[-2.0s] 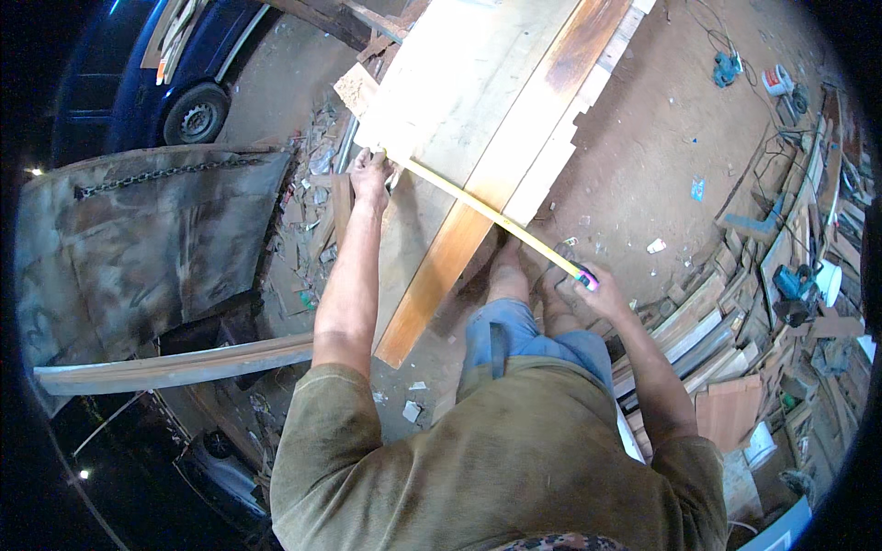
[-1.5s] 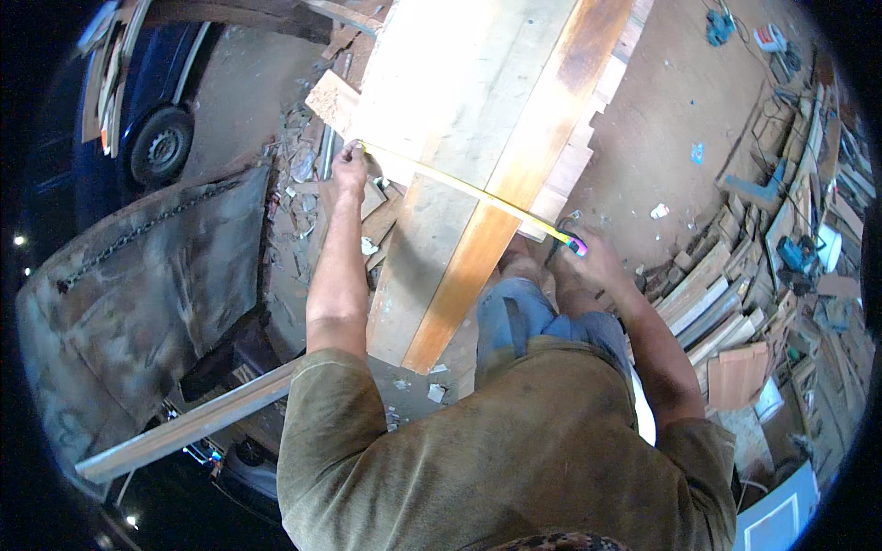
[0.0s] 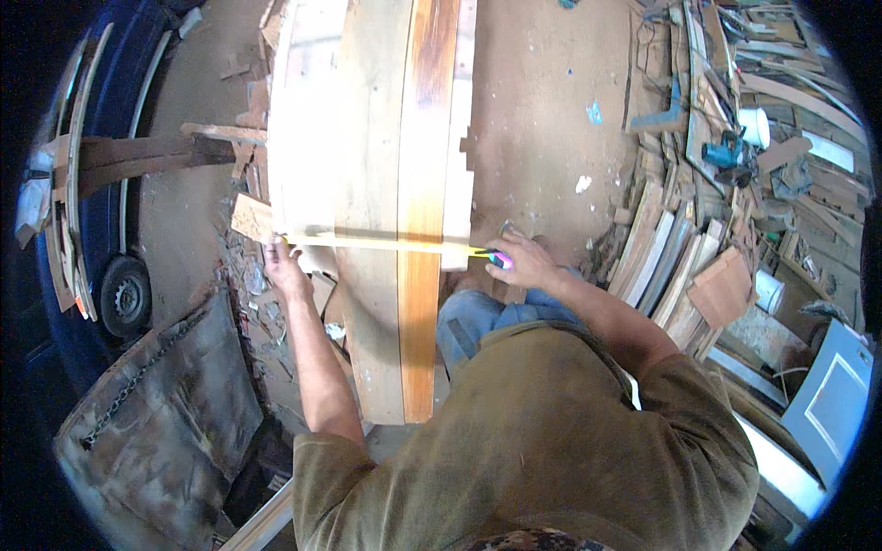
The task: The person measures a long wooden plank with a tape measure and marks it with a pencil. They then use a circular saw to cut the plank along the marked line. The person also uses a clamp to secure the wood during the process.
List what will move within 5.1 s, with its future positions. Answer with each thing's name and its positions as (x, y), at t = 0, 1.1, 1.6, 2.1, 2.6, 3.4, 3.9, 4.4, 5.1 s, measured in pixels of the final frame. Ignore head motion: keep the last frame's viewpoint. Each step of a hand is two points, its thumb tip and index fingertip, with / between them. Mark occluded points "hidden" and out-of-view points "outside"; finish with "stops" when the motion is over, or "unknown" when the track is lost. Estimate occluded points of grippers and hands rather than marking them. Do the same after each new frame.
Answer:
teal and pink tape measure: (500, 259) (616, 29) outside outside outside outside stops
black marking pencil: hidden (619, 12) outside outside outside outside stops
left hand: (276, 238)/(280, 232) outside outside outside outside outside stops
right hand: (491, 270)/(490, 248) (608, 13)/(604, 15) outside outside outside outside stops

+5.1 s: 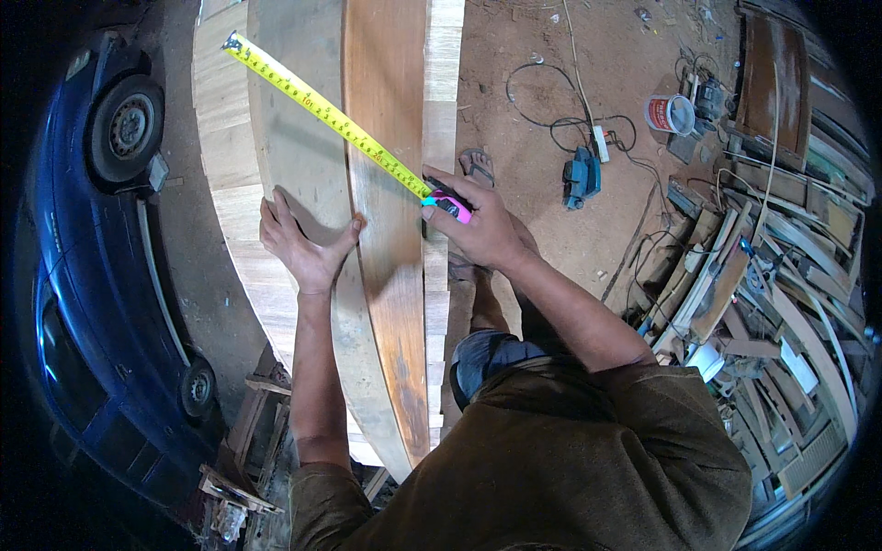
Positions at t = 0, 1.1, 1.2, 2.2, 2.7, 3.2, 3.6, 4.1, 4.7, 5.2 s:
teal and pink tape measure: (448, 207) (483, 206) (483, 201) (483, 199) (487, 200) (488, 197) (485, 194) (480, 187) (456, 150) (456, 150)
black marking pencil: (446, 190) (472, 197) (472, 192) (465, 190) (469, 191) (467, 187) (466, 185) (456, 179) (453, 138) (452, 134)
left hand: (358, 222)/(277, 190) (279, 220)/(268, 209) (291, 223)/(272, 214) (321, 226)/(292, 209) (320, 227)/(295, 210) (319, 231)/(292, 215) (319, 234)/(292, 219) (317, 237)/(290, 222) (366, 223)/(279, 195) (363, 224)/(278, 197)
right hand: (426, 214)/(431, 176) (465, 228)/(464, 200) (468, 224)/(468, 196) (468, 217)/(486, 197) (476, 221)/(477, 192) (480, 216)/(484, 192) (478, 214)/(478, 187) (473, 204)/(470, 179) (438, 163)/(435, 137) (440, 162)/(435, 136)

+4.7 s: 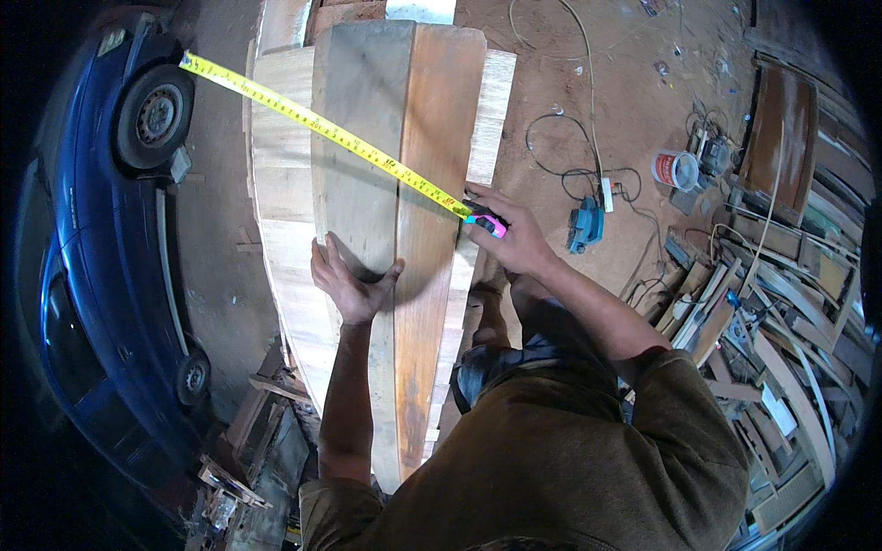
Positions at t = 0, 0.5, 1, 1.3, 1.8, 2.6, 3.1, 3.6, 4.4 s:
teal and pink tape measure: (485, 222) (485, 221) (488, 220) (489, 220) (495, 217) (536, 164) (522, 164) (526, 165) (528, 168)
black marking pencil: (484, 211) (484, 208) (485, 207) (485, 206) (491, 204) (519, 154) (501, 154) (507, 153) (510, 156)
left hand: (401, 266)/(329, 235) (398, 266)/(329, 237) (397, 266)/(330, 237) (398, 266)/(330, 238) (402, 264)/(331, 237) (396, 259)/(328, 233) (315, 195)/(289, 192) (306, 139)/(279, 139) (310, 139)/(277, 139)
right hand: (470, 232)/(469, 207) (471, 230)/(469, 207) (472, 229)/(471, 206) (473, 228)/(470, 206) (477, 225)/(477, 198) (529, 176)/(535, 159) (512, 177)/(520, 163) (519, 179)/(524, 157) (521, 178)/(522, 152)

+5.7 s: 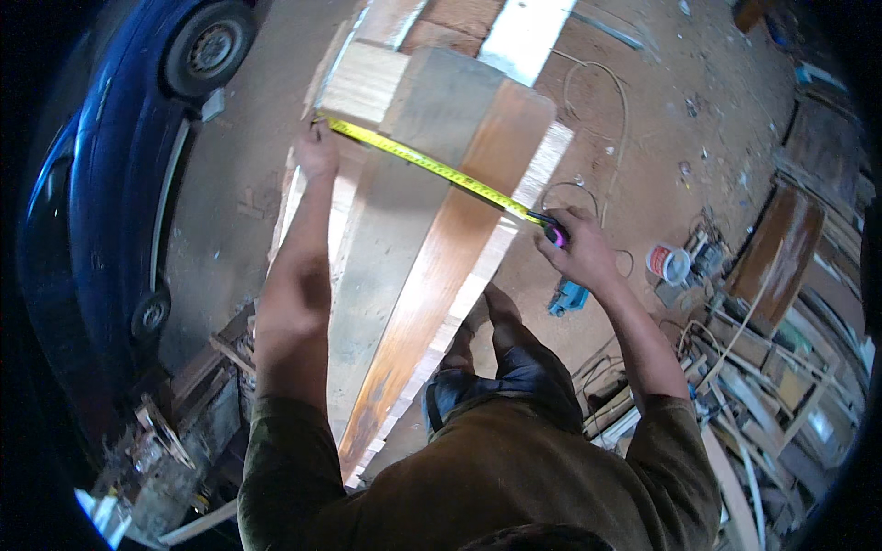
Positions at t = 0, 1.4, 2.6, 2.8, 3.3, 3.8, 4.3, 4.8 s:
teal and pink tape measure: (554, 233) (538, 221) (316, 433) (320, 431) stops
black marking pencil: (542, 218) (536, 201) outside hidden hidden hidden hidden hidden
left hand: (324, 121)/(313, 114) (418, 188)/(373, 163) (322, 416)/(314, 423) (330, 418)/(322, 420) (471, 449)/(473, 449) (566, 458)/(570, 447) (592, 454)/(602, 449) (589, 457)/(610, 450)
right hand: (543, 238)/(549, 216) (522, 220)/(535, 198) outside outside outside (415, 521)/(416, 513) (495, 504)/(488, 500) (501, 503)/(495, 499)

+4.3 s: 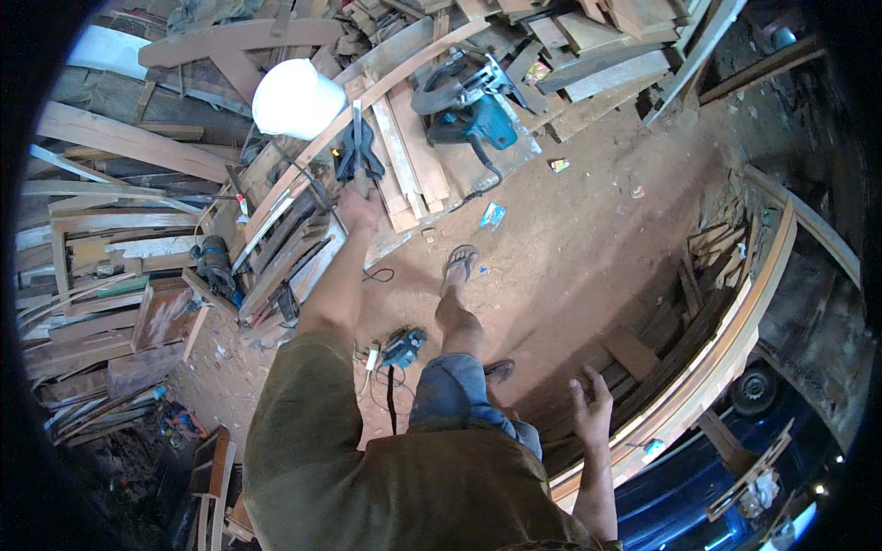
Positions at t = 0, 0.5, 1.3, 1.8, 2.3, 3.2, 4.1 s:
black spring clamp with yellow tips: (358, 146) (356, 143) (358, 148) (619, 447) (547, 548) outside outside
black spring clamp with yellow tips: (353, 157) (351, 154) (344, 169) (564, 422) (508, 521) outside (494, 529)
left hand: (373, 189)/(353, 188) (379, 160)/(335, 154) (356, 162)/(348, 168) (558, 423)/(580, 405) (545, 518)/(535, 503) outside (512, 528)/(514, 516)
right hand: (575, 385)/(585, 370) (568, 374)/(576, 363) (527, 388)/(534, 378) (582, 423)/(593, 398) (538, 530)/(548, 517) outside outside

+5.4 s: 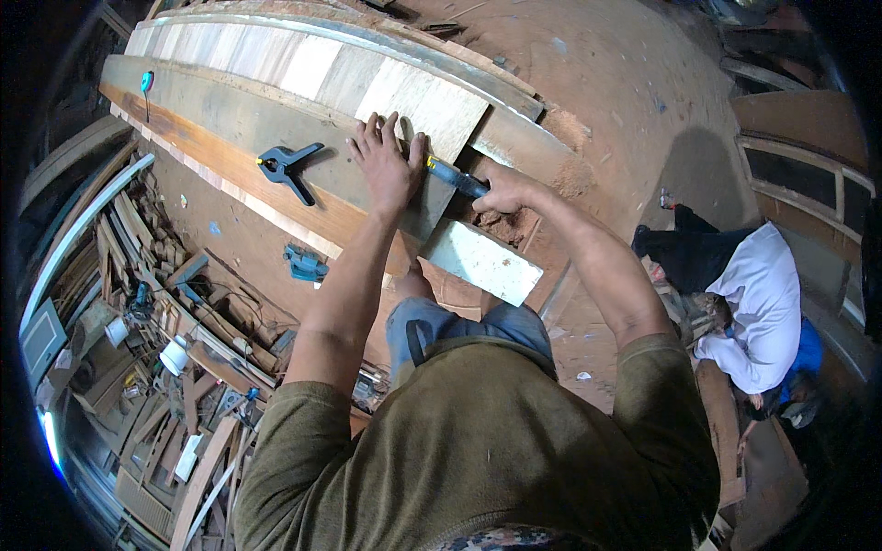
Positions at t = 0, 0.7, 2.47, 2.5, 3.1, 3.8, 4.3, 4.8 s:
black spring clamp with yellow tips: (458, 178) (449, 189) (196, 240) (196, 240) hidden hidden hidden hidden
black spring clamp with yellow tips: (285, 167) (285, 167) (153, 222) (143, 228) (80, 206) (83, 123) (95, 111) (100, 105)
left hand: (421, 138)/(393, 115) (424, 135)/(396, 115) (155, 275)/(164, 265) (147, 258)/(155, 249) (82, 203)/(87, 196) (83, 105)/(89, 101) (122, 65)/(127, 53) (127, 68)/(137, 45)
right hand: (478, 208)/(494, 201) (480, 207)/(486, 188) (170, 235)/(166, 205) (160, 240)/(154, 212) (89, 216)/(91, 192) (83, 131)/(91, 129) (97, 113)/(98, 117) (101, 105)/(104, 104)

